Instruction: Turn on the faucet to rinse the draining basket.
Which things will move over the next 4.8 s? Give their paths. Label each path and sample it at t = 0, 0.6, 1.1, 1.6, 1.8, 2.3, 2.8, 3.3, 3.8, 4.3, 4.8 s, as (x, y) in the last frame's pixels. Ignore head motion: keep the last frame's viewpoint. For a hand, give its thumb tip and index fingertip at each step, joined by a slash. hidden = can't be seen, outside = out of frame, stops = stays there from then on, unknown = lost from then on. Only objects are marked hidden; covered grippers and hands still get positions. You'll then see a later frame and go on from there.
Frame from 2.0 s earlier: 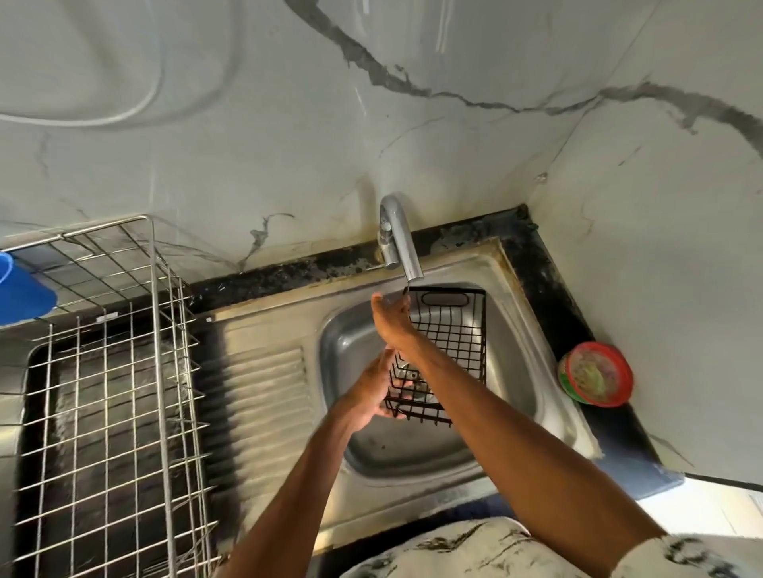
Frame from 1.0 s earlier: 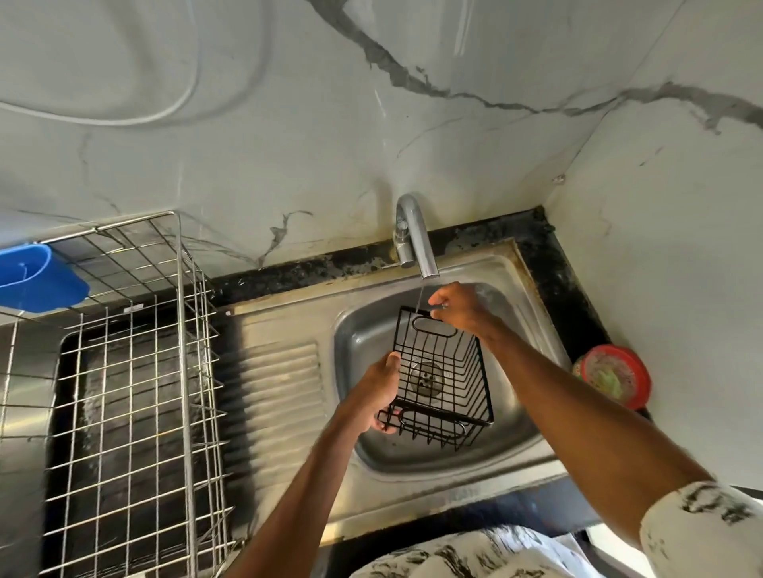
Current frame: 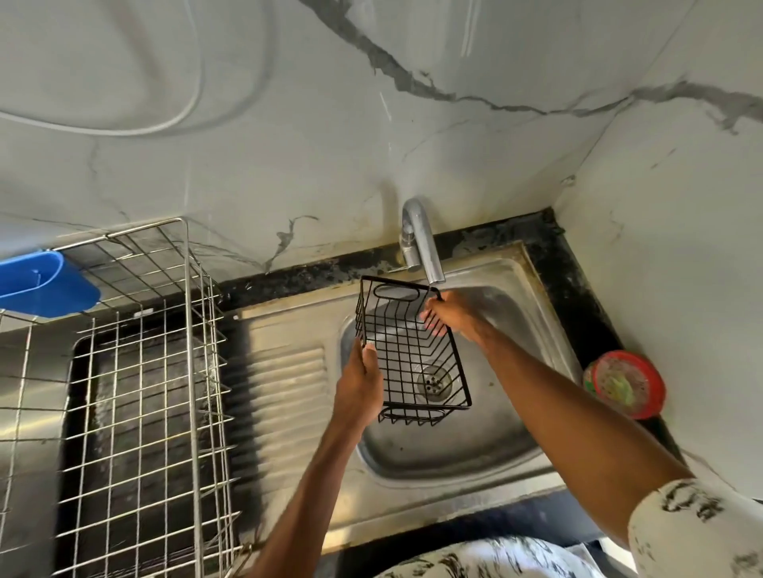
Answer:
black wire draining basket: (409, 352) (403, 349) (407, 352) (406, 343) (399, 342) (401, 346) (404, 347) (404, 338) (398, 335) (388, 314) (406, 324)
left hand: (369, 344)/(369, 334) (380, 317)/(371, 349) (400, 321)/(382, 344) (400, 324)/(370, 330) (395, 318)/(372, 338) (396, 319)/(378, 344) (387, 319)/(379, 339) (389, 309)/(375, 331) (387, 311)/(375, 320) (372, 300)/(356, 305) (408, 306)/(379, 304)
right hand: (428, 304)/(425, 312) (410, 287)/(411, 295) (426, 289)/(410, 297) (431, 274)/(409, 287) (421, 335)/(413, 332) (428, 391)/(428, 351) (410, 351)/(410, 310) (422, 318)/(407, 284) (437, 394)/(434, 379) (432, 318)/(407, 307) (430, 288)/(422, 267)

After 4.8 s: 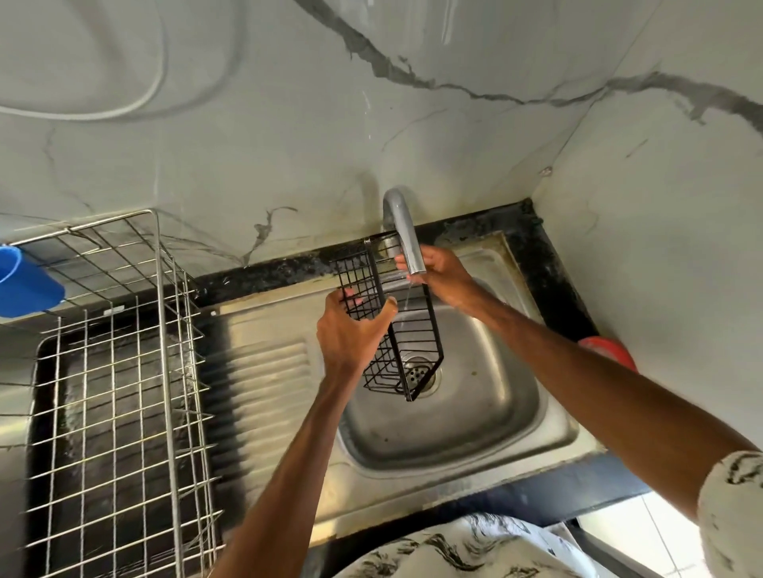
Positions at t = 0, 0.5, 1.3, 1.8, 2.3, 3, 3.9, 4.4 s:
black wire draining basket: (389, 316) (376, 306) (380, 289) (384, 294) (389, 292) (409, 304) (434, 326) (427, 328)
left hand: (390, 297)/(361, 296) (380, 293)/(348, 290) (383, 315)/(345, 290) (376, 314)/(346, 290) (380, 315)/(354, 289) (369, 299)/(385, 291) (395, 303)/(401, 307) (388, 308)/(399, 320)
right hand: (412, 279)/(404, 258) (405, 330)/(400, 329) (407, 339)/(408, 312) (395, 351)/(402, 337) (410, 354)/(402, 340) (439, 307)/(438, 304) (381, 337)/(382, 303) (395, 316)/(410, 284)

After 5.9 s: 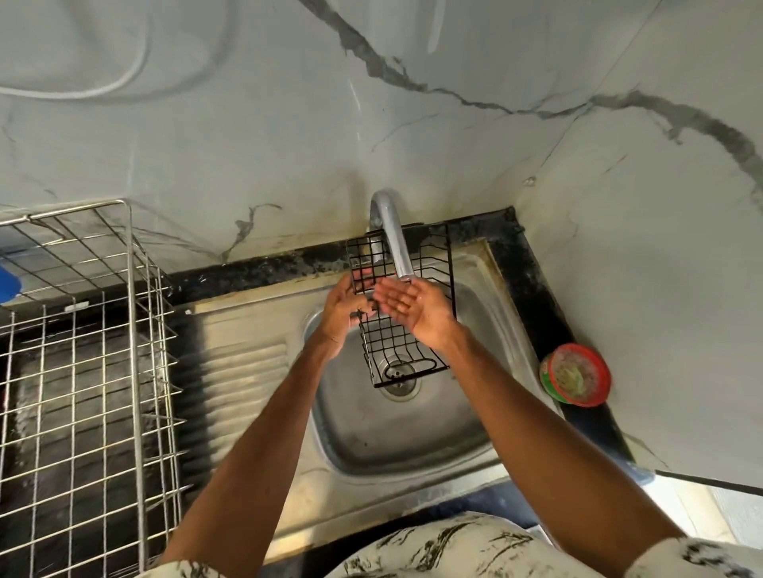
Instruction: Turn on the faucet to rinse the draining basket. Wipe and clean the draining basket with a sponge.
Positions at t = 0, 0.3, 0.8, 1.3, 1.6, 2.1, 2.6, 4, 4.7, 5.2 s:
black wire draining basket: (403, 304) (401, 305) (404, 312) (390, 337) (397, 366) (410, 365) (425, 348) (448, 407) (456, 360) (485, 347)
left hand: (371, 305)/(374, 284) (367, 312)/(370, 280) (370, 312)/(372, 287) (370, 323)/(364, 316) (365, 342)/(367, 351) (366, 296)/(353, 330) (373, 270)/(363, 276) (450, 358)/(432, 381) (524, 384)/(435, 351) (500, 371)/(442, 335)
right hand: (408, 280)/(383, 289) (407, 315)/(381, 340) (417, 301)/(386, 336) (403, 335)/(395, 338) (441, 344)/(446, 326) (448, 385)/(432, 365) (460, 350)/(448, 330) (483, 414)/(472, 415) (476, 371)/(471, 375) (568, 381)/(587, 361)

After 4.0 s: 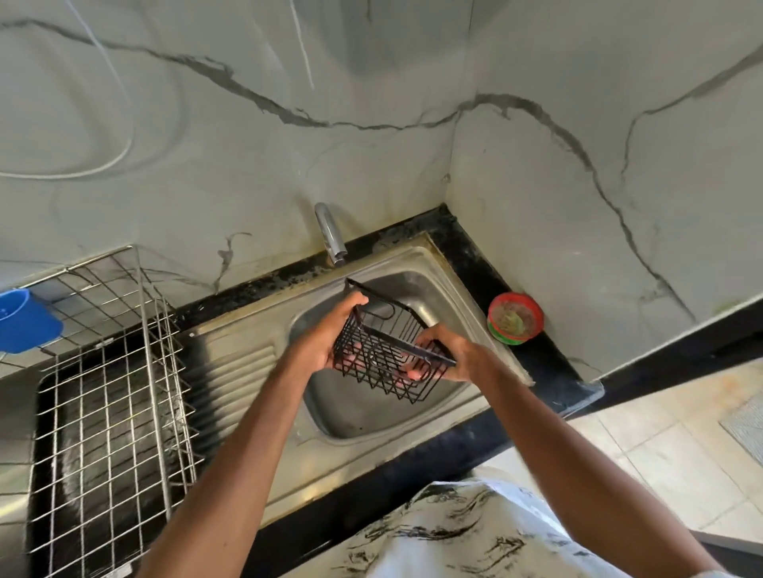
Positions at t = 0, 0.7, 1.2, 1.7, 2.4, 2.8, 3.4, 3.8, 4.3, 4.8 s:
black wire draining basket: (389, 343) (396, 313) (412, 296) (413, 298) (411, 301) (417, 302) (415, 304) (415, 304) (429, 303) (407, 322)
pale green sponge: (511, 321) (511, 321) (511, 317) (505, 314) (513, 309) (517, 304) (519, 296) (507, 279) (391, 268) (392, 280)
left hand: (371, 296)/(372, 325) (439, 310)/(374, 305) (424, 309)/(380, 296) (421, 312)/(383, 290) (411, 315)/(378, 303) (424, 310)/(386, 305) (419, 311)/(383, 310) (413, 312)/(386, 311) (411, 321)/(395, 291) (373, 313)/(371, 307)
right hand: (421, 347)/(416, 352) (423, 327)/(419, 330) (505, 322)/(521, 305) (497, 320)/(505, 311) (505, 319)/(514, 304) (517, 311)/(516, 301) (524, 299)/(512, 291) (511, 288)/(507, 269) (396, 271)/(395, 254) (396, 278)/(387, 263)

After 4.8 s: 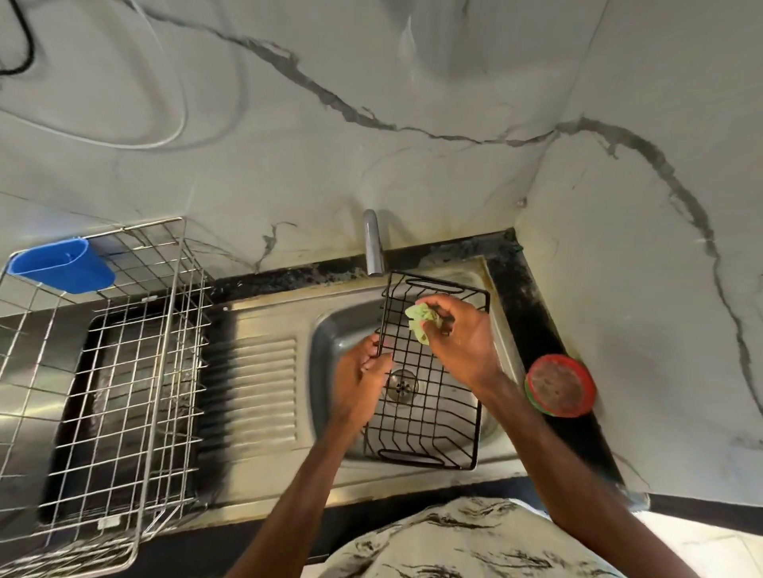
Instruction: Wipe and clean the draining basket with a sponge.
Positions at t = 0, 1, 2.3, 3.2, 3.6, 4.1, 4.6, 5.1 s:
black wire draining basket: (427, 372) (384, 373) (414, 374) (440, 375) (456, 371) (458, 376) (468, 377) (464, 377)
pale green sponge: (422, 321) (424, 339) (429, 325) (413, 317) (404, 332) (412, 324) (413, 324) (454, 321)
left hand: (391, 352)/(393, 343) (374, 333)/(379, 368) (359, 375)/(360, 375) (392, 362)/(377, 323) (410, 354)/(393, 326) (414, 362)/(391, 321) (420, 362)/(398, 326) (421, 367)/(400, 325)
right hand: (426, 320)/(420, 302) (427, 341)/(428, 321) (433, 329)/(428, 321) (420, 313)/(411, 296) (407, 354)/(390, 332) (423, 325)/(412, 322) (420, 337)/(402, 327) (463, 337)/(452, 316)

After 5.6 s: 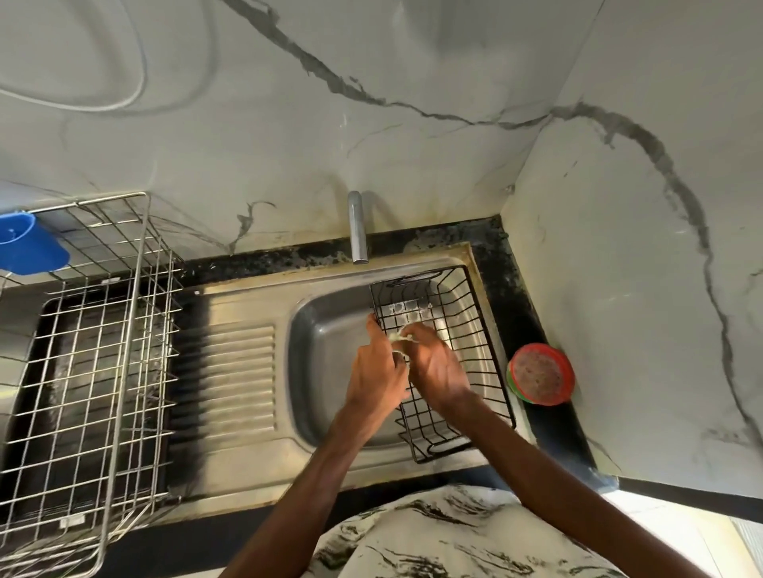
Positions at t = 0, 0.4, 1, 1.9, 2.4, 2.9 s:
black wire draining basket: (440, 362) (439, 355) (435, 354) (424, 347) (428, 337) (431, 352)
pale green sponge: (402, 347) (388, 312) (388, 302) (403, 382) (395, 350) (394, 338)
left hand: (405, 355)/(373, 310) (400, 341)/(378, 303) (386, 338)/(380, 302) (374, 338)/(361, 303) (378, 329)/(368, 296) (386, 333)/(368, 284)
right hand: (416, 347)/(402, 334) (400, 335)/(390, 307) (396, 311)/(382, 296) (417, 390)/(400, 384) (408, 375)/(385, 348) (404, 352)/(388, 345)

